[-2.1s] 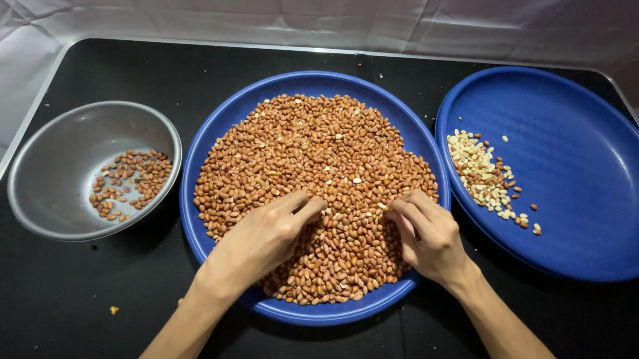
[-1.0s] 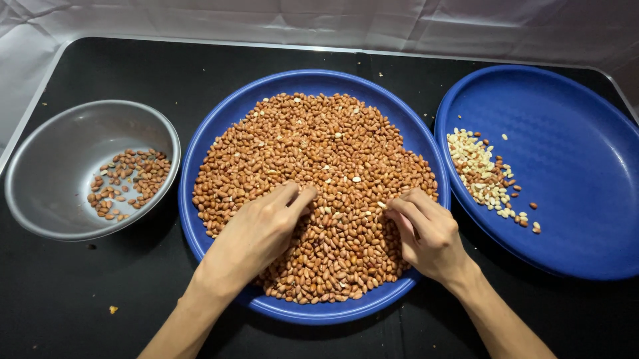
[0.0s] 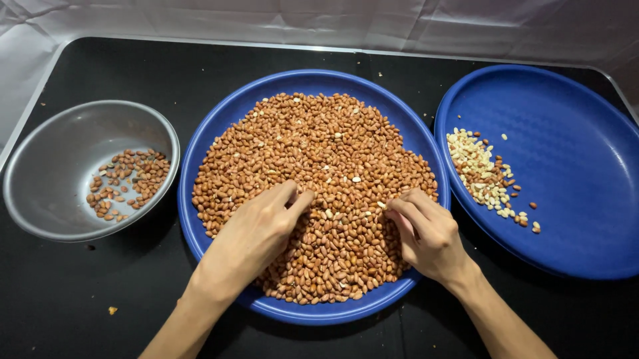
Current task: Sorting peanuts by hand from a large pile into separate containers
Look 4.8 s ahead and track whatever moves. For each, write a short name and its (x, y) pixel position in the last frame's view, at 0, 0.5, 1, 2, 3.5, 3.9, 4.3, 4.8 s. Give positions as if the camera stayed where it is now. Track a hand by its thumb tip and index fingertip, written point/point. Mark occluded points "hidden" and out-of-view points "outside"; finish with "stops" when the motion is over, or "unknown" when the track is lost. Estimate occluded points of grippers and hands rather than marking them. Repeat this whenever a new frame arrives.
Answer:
left hand: (277, 208)/(311, 195) (287, 224)/(323, 209) (296, 221)/(329, 210) (314, 234)/(330, 226) (285, 209)/(312, 200) (294, 222)/(328, 210) stops

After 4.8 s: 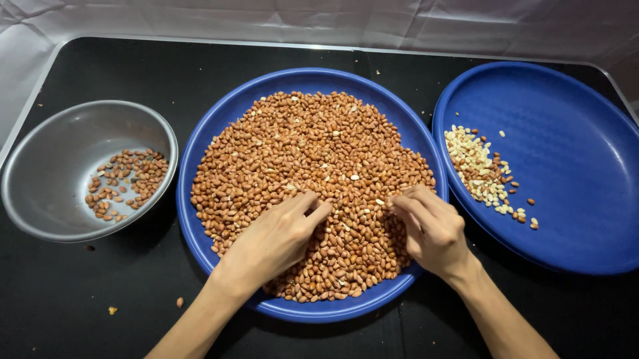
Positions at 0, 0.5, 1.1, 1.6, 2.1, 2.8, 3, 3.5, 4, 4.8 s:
pale split peanut: (379, 201) (379, 201) hidden hidden hidden hidden hidden hidden (492, 155) hidden
left hand: (295, 225)/(331, 209) (296, 227)/(322, 214) (314, 238)/(336, 226) (294, 224)/(329, 208) (295, 227)/(326, 209) (310, 223)/(345, 209) (317, 223)/(346, 209) (311, 224)/(340, 207) (294, 213)/(320, 199) (293, 220)/(328, 204)
right hand: (394, 201)/(387, 206) (518, 156)/(519, 155) (387, 207)/(376, 197) (389, 208)/(377, 210) (388, 208)/(377, 211) (390, 208)/(378, 213) (390, 208)/(377, 212) (401, 207)/(380, 213) (498, 154)/(500, 160) (376, 235)/(360, 230)

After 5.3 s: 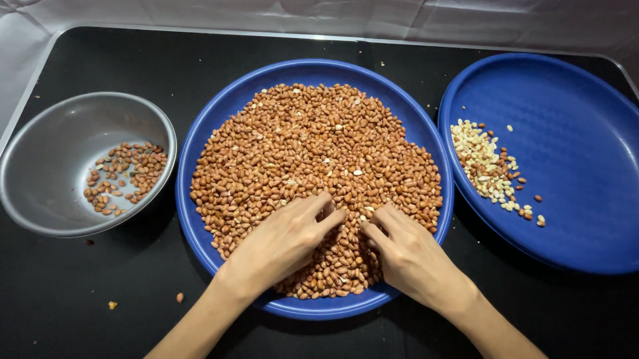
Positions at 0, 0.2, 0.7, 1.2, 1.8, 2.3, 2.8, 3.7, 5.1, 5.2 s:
left hand: (312, 237)/(340, 216) (311, 240)/(340, 223) (321, 241)/(340, 228) (309, 239)/(333, 226) (301, 224)/(325, 209) (305, 226)/(335, 205) (314, 223)/(341, 207) (317, 228)/(340, 213) (315, 220)/(324, 211) (308, 226)/(322, 213)
right hand: (386, 240)/(364, 230) (384, 240)/(365, 230) (368, 233)/(367, 234) (379, 230)/(367, 225) (526, 146)/(527, 146) (393, 212)/(373, 207) (383, 218)/(360, 208) (380, 219)/(372, 224) (493, 155)/(492, 142) (466, 176)/(442, 160)

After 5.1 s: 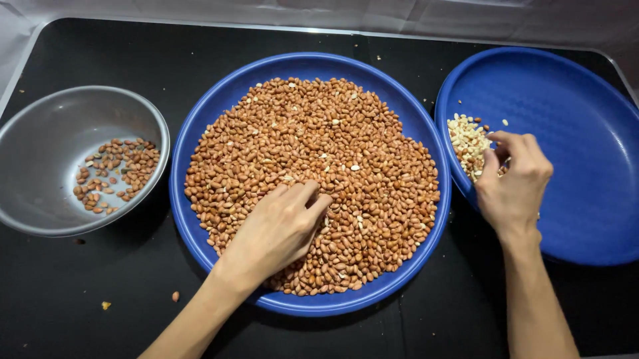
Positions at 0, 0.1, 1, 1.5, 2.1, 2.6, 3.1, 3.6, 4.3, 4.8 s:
left hand: (313, 217)/(322, 208) (306, 223)/(320, 209) (311, 223)/(322, 213) (321, 229)/(319, 229) (301, 244)/(324, 209) (297, 226)/(329, 198) (301, 227)/(342, 208) (314, 239)/(335, 221) (316, 238)/(339, 223) (314, 240)/(341, 222)
right hand: (490, 150)/(489, 137) (463, 171)/(440, 156) (377, 235)/(361, 220) (374, 233)/(365, 233) (450, 175)/(440, 174) (492, 155)/(490, 145) (396, 202)/(385, 205) (375, 236)/(357, 225) (386, 260)/(367, 239) (381, 223)/(384, 236)

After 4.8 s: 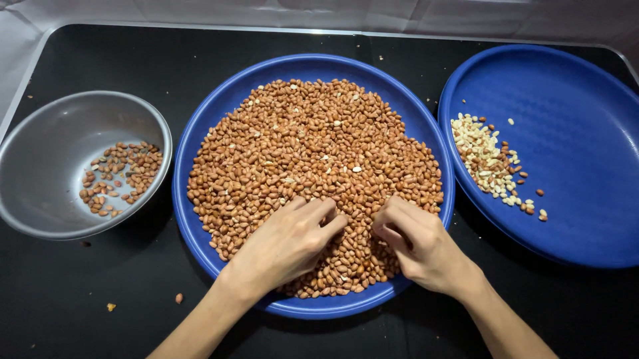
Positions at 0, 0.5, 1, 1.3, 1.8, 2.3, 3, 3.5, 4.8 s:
left hand: (316, 242)/(342, 223) (316, 238)/(339, 225) (319, 238)/(340, 226) (330, 241)/(357, 228) (342, 248)/(359, 241) (302, 202)/(324, 195) (301, 205)/(326, 192) (336, 280)/(364, 253) (284, 212)/(329, 193)
right hand: (382, 225)/(385, 238) (373, 232)/(369, 233) (374, 231)/(364, 229) (463, 163)/(455, 163) (491, 149)/(486, 149) (412, 182)/(405, 183) (406, 186)/(402, 187) stops

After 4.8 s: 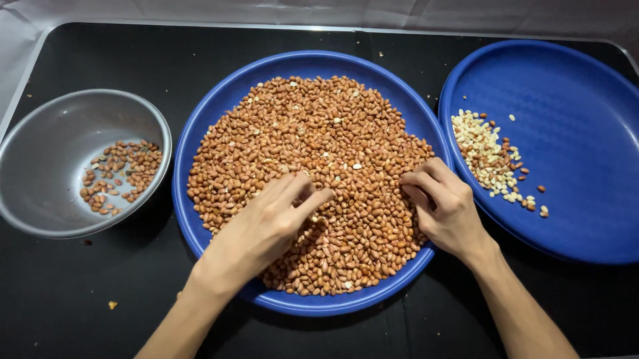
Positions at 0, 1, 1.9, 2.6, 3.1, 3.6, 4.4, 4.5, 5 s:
left hand: (285, 210)/(329, 190) (282, 235)/(280, 218) (296, 226)/(293, 224) (262, 204)/(281, 185) (265, 199)/(268, 194) (262, 217)/(285, 198) (297, 188)/(296, 184) (298, 190)/(305, 184) (295, 197)/(312, 192)
right hand: (409, 185)/(403, 184) (408, 185)/(402, 184) (407, 186)/(401, 184) (407, 185)/(402, 184) (407, 185)/(402, 184) (407, 185)/(402, 184) (478, 148)/(479, 139) (458, 152)/(464, 139) (384, 189)/(377, 176)

